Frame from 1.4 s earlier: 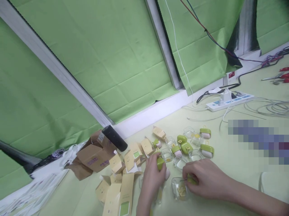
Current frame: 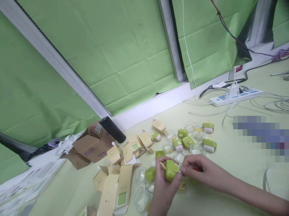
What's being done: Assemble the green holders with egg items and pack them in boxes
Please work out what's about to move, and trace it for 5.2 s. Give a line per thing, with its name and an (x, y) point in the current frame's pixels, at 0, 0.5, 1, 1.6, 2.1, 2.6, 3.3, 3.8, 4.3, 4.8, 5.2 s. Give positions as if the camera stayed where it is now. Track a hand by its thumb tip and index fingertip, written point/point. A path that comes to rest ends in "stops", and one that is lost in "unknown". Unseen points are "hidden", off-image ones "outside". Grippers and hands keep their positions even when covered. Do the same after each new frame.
red-handled screwdriver: (197, 169) hidden hidden hidden (186, 166) (189, 165) (188, 168) (188, 170) hidden hidden hidden
green holder 2: (171, 170) (175, 178) (153, 155) (180, 167) (181, 166) (179, 167) (151, 154) (149, 155) (146, 155) stops
green holder 3: (155, 137) (155, 137) (155, 137) (155, 137) (155, 137) (155, 137) (155, 137) (157, 145) (160, 158) (171, 170) (169, 176)
pink egg item 3: (158, 138) (158, 138) (158, 138) (158, 138) (158, 138) (158, 138) (158, 138) (161, 147) (165, 163) hidden hidden
left hand: (181, 171)/(171, 163) (185, 177)/(175, 170) (156, 152)/(149, 149) (171, 159)/(176, 153) (173, 163)/(176, 153) (169, 162)/(173, 152) (154, 155)/(153, 151) (161, 133)/(157, 130) (164, 160)/(156, 150) (183, 175)/(172, 160) (182, 176)/(169, 166)
right hand: (177, 172)/(185, 179) (179, 176)/(197, 182) (180, 159)/(192, 169) (188, 165)/(186, 169) (187, 165)/(185, 169) (187, 163)/(185, 166) (186, 182)/(187, 172) (185, 169)/(189, 175) (182, 166)/(187, 178) (179, 171)/(187, 186) (195, 145)/(209, 167)

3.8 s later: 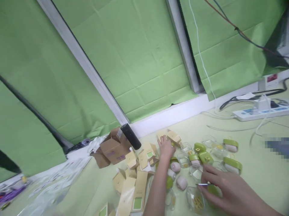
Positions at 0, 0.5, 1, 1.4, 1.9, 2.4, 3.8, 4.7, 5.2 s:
green holder 3: (172, 154) (175, 167) (186, 180) (183, 186) (185, 185) (184, 184) hidden hidden hidden
green holder 4: (213, 193) (213, 193) (213, 193) (213, 193) (213, 193) (213, 193) (213, 193) (213, 193) (192, 175)
pink egg item 3: (176, 157) (180, 172) hidden hidden hidden hidden (160, 172) stops
left hand: (175, 143)/(172, 140) (178, 169)/(171, 159) (196, 187)/(187, 171) (197, 189)/(183, 177) (195, 191)/(185, 176) (195, 189)/(177, 172) unknown
right hand: (200, 183)/(205, 190) (197, 179)/(202, 193) (192, 182)/(202, 199) (209, 159)/(226, 184) (192, 185)/(203, 202) (193, 177)/(208, 201) (197, 186)/(203, 193) (201, 168)/(202, 175) (200, 164)/(206, 173)

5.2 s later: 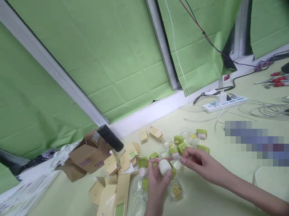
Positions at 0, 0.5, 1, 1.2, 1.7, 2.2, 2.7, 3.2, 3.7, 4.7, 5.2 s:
red-handled screwdriver: hidden hidden hidden hidden hidden hidden hidden hidden (190, 177) (192, 176) (183, 175)
green holder 4: (172, 172) (165, 171) (164, 168) (167, 172) (167, 173) (167, 177) (148, 163) (144, 163) (145, 162) (146, 160) (172, 177)
white egg item 1: (165, 167) (160, 172) (163, 176) (168, 180) (169, 180) (160, 174) (152, 169) (157, 172) (162, 175) (156, 153) (156, 153)
left hand: (171, 170)/(163, 163) (160, 168)/(160, 164) (170, 174)/(159, 163) (171, 178)/(160, 167) (168, 177)/(162, 171) (176, 178)/(160, 167) (155, 170)/(143, 152) (143, 168)/(137, 148) (160, 170)/(162, 170) (145, 157)/(144, 153) (165, 169)/(172, 162)
right hand: (179, 159)/(184, 166) (174, 174)/(181, 182) (173, 173)/(183, 182) (174, 176)/(181, 185) (173, 177)/(182, 187) (175, 176)/(187, 188) (173, 167)/(178, 175) (174, 169)/(180, 176) (175, 173)/(178, 176) (176, 173)/(181, 179) (182, 173)/(182, 179)

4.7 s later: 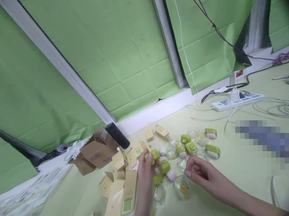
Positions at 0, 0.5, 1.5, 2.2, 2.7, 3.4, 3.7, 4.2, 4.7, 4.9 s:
red-handled screwdriver: (201, 175) (192, 174) hidden hidden hidden hidden hidden (195, 171) (193, 170) (192, 169)
green holder 4: (154, 157) (180, 175) (154, 157) (150, 160) (150, 160) (150, 160) hidden hidden hidden hidden
green holder 5: (181, 149) (181, 149) (181, 149) (181, 147) (178, 170) (181, 178) (148, 159) (160, 166) (177, 167) (183, 168)
pink egg item 4: (182, 155) (182, 155) (182, 155) (183, 164) (184, 173) hidden hidden hidden (155, 159) (155, 159)
left hand: (152, 154)/(151, 150) (173, 167)/(179, 160) (156, 156)/(153, 150) (189, 149)/(180, 146) (188, 178)/(177, 162) (192, 187)/(182, 170) (158, 158)/(150, 156) (153, 158)/(152, 152) unknown
right hand: (185, 171)/(189, 177) (190, 171)/(191, 177) (189, 183)/(188, 184) (190, 158)/(188, 163) (185, 166)/(196, 175) (185, 170)/(203, 176) (184, 163)/(200, 172) (184, 169)/(186, 175) (190, 169)/(189, 173) (188, 171)/(188, 174)

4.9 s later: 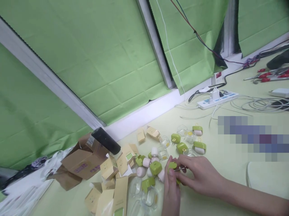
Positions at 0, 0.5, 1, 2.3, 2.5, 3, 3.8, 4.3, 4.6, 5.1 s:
red-handled screwdriver: (182, 169) (186, 168) (182, 181) (188, 175) (188, 177) (191, 171) hidden hidden hidden (181, 163)
green holder 5: (174, 168) (174, 170) (144, 159) (145, 163) stops
green holder 6: (176, 139) (176, 139) (176, 139) (167, 183) (170, 187) (165, 185) (167, 173) (162, 151) (167, 163) (173, 167)
left hand: (169, 169)/(172, 159) (172, 170)/(169, 162) (150, 154)/(144, 149) (178, 188)/(168, 174) (181, 189)/(171, 177) (173, 186)/(164, 175) (175, 175)/(168, 166) (162, 144)/(161, 142) (157, 157)/(160, 150) (164, 163)/(166, 153)
right hand: (178, 171)/(178, 173) (175, 173)/(183, 178) (181, 189)/(180, 185) (174, 183)/(183, 187) (172, 187)/(184, 190) (175, 167)/(190, 176) (176, 164)/(188, 172) (179, 151)/(181, 159) (176, 164)/(179, 169) (178, 163)/(179, 169)

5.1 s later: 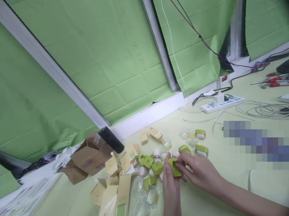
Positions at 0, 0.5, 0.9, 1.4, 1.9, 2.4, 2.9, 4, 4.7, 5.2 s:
red-handled screwdriver: (182, 164) (186, 166) (188, 173) (181, 185) hidden hidden hidden (186, 172) (187, 152) (179, 175)
green holder 6: (174, 167) (177, 169) (159, 155) (144, 143) stops
green holder 7: (184, 150) (184, 150) (184, 150) (185, 152) (159, 147) (166, 176) (172, 183) (171, 174) (150, 175) (170, 178)
white egg item 2: hidden hidden hidden hidden (166, 148) (173, 182) hidden (177, 178) (180, 148) (189, 149)
left hand: (166, 163)/(168, 154) (171, 169)/(165, 157) (149, 157)/(148, 152) (177, 157)/(182, 145) (164, 153)/(162, 141) (166, 171)/(169, 170) (180, 183)/(174, 175) (167, 174)/(172, 170) (143, 166)/(150, 164) (159, 170)/(165, 161)
right hand: (179, 164)/(181, 170) (180, 171)/(183, 175) (173, 177)/(180, 179) (179, 190)/(176, 189) (180, 157)/(181, 163) (177, 168)/(184, 175) (174, 175)/(186, 179) (174, 185)/(182, 179) (179, 152)/(180, 143) (177, 175)/(178, 180)

